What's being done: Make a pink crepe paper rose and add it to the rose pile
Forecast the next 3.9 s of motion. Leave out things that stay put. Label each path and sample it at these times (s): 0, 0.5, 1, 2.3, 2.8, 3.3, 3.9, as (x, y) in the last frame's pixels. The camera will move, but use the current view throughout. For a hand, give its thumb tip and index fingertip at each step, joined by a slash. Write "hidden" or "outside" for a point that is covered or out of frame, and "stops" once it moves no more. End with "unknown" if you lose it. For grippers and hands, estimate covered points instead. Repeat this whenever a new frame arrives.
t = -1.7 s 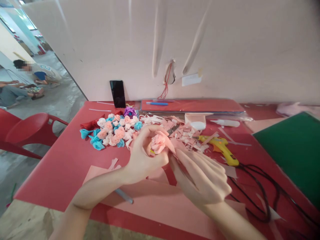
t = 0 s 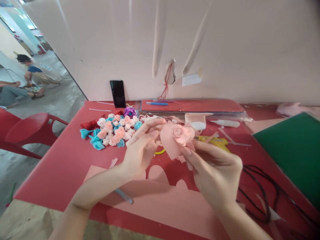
pink crepe paper rose: (177, 138) (177, 142) (176, 144) (174, 146) (180, 140) (177, 141) (176, 143)
left hand: (161, 132)/(163, 124) (180, 149)/(182, 151) (182, 151)/(181, 150) (176, 152)/(171, 153) (172, 145)/(172, 147) (162, 138)/(161, 156) (170, 147)/(164, 152)
right hand: (180, 148)/(183, 145) (177, 151)/(182, 145) (175, 155)/(180, 151) (177, 156)/(173, 154) (178, 151)/(183, 146) (179, 152)/(178, 149) (185, 157)/(194, 150)

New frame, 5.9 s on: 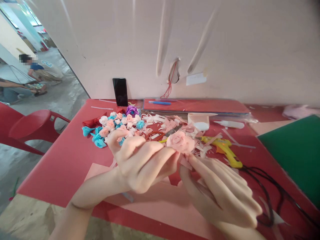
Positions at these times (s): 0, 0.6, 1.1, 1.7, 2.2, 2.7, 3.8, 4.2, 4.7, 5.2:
pink crepe paper rose: (181, 143) (177, 145) (171, 144) (166, 144) (168, 168) (174, 174) (172, 153) (175, 145) (173, 147) (173, 148)

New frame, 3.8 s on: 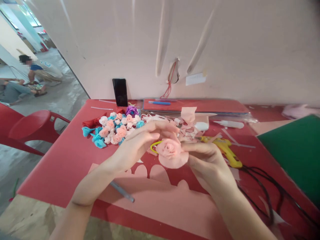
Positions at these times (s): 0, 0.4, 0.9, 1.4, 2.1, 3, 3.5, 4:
pink crepe paper rose: (171, 153) (175, 144) (173, 147) (173, 148) (174, 149) (166, 152) (164, 154) (166, 157)
left hand: (161, 134)/(179, 133) (174, 156)/(179, 130) (182, 161)/(180, 133) (183, 165)/(177, 134) (180, 162)/(176, 132) (168, 159)/(181, 134) (168, 163)/(192, 144) (168, 167)/(193, 155)
right hand: (181, 155)/(180, 148) (185, 149)/(182, 147) (187, 152)/(178, 158) (185, 153)/(181, 163) (178, 157)/(175, 157) (181, 157)/(177, 164) (183, 162)/(174, 165) (186, 162)/(175, 169)

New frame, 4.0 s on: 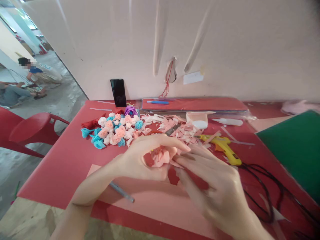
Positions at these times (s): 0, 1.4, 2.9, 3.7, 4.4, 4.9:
pink crepe paper rose: (163, 157) (163, 150) (168, 176) (168, 181) (166, 176) (158, 186)
left hand: (166, 167)/(189, 154) (163, 159)/(181, 139) (166, 158)/(167, 170) (166, 173)/(164, 183) (165, 164)/(167, 172) (167, 174)/(165, 188)
right hand: (183, 161)/(172, 169) (184, 155)/(169, 158) (187, 161)/(173, 164) (186, 166)/(170, 163) (184, 158)/(174, 162) (176, 169)/(178, 187)

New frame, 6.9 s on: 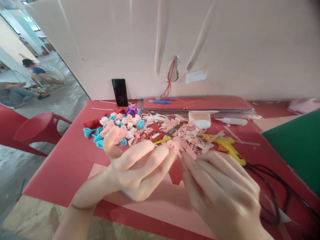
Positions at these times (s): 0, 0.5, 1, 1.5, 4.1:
pink crepe paper rose: (173, 147) (171, 149) (179, 139) (186, 129) (172, 152)
left hand: (160, 160)/(176, 162) (167, 152)/(166, 160) (165, 150)/(166, 158) (155, 128)/(163, 126) (163, 160)/(175, 164)
right hand: (185, 158)/(177, 156) (186, 163)/(176, 160) (182, 163)/(173, 164) (189, 139)/(189, 161) (174, 160)/(167, 179)

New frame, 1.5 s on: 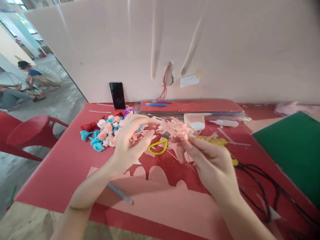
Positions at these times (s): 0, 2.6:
pink crepe paper rose: (180, 131) (166, 153)
left hand: (150, 130)/(158, 128) (158, 160)/(169, 164)
right hand: (182, 141)/(183, 161) (168, 161)/(162, 179)

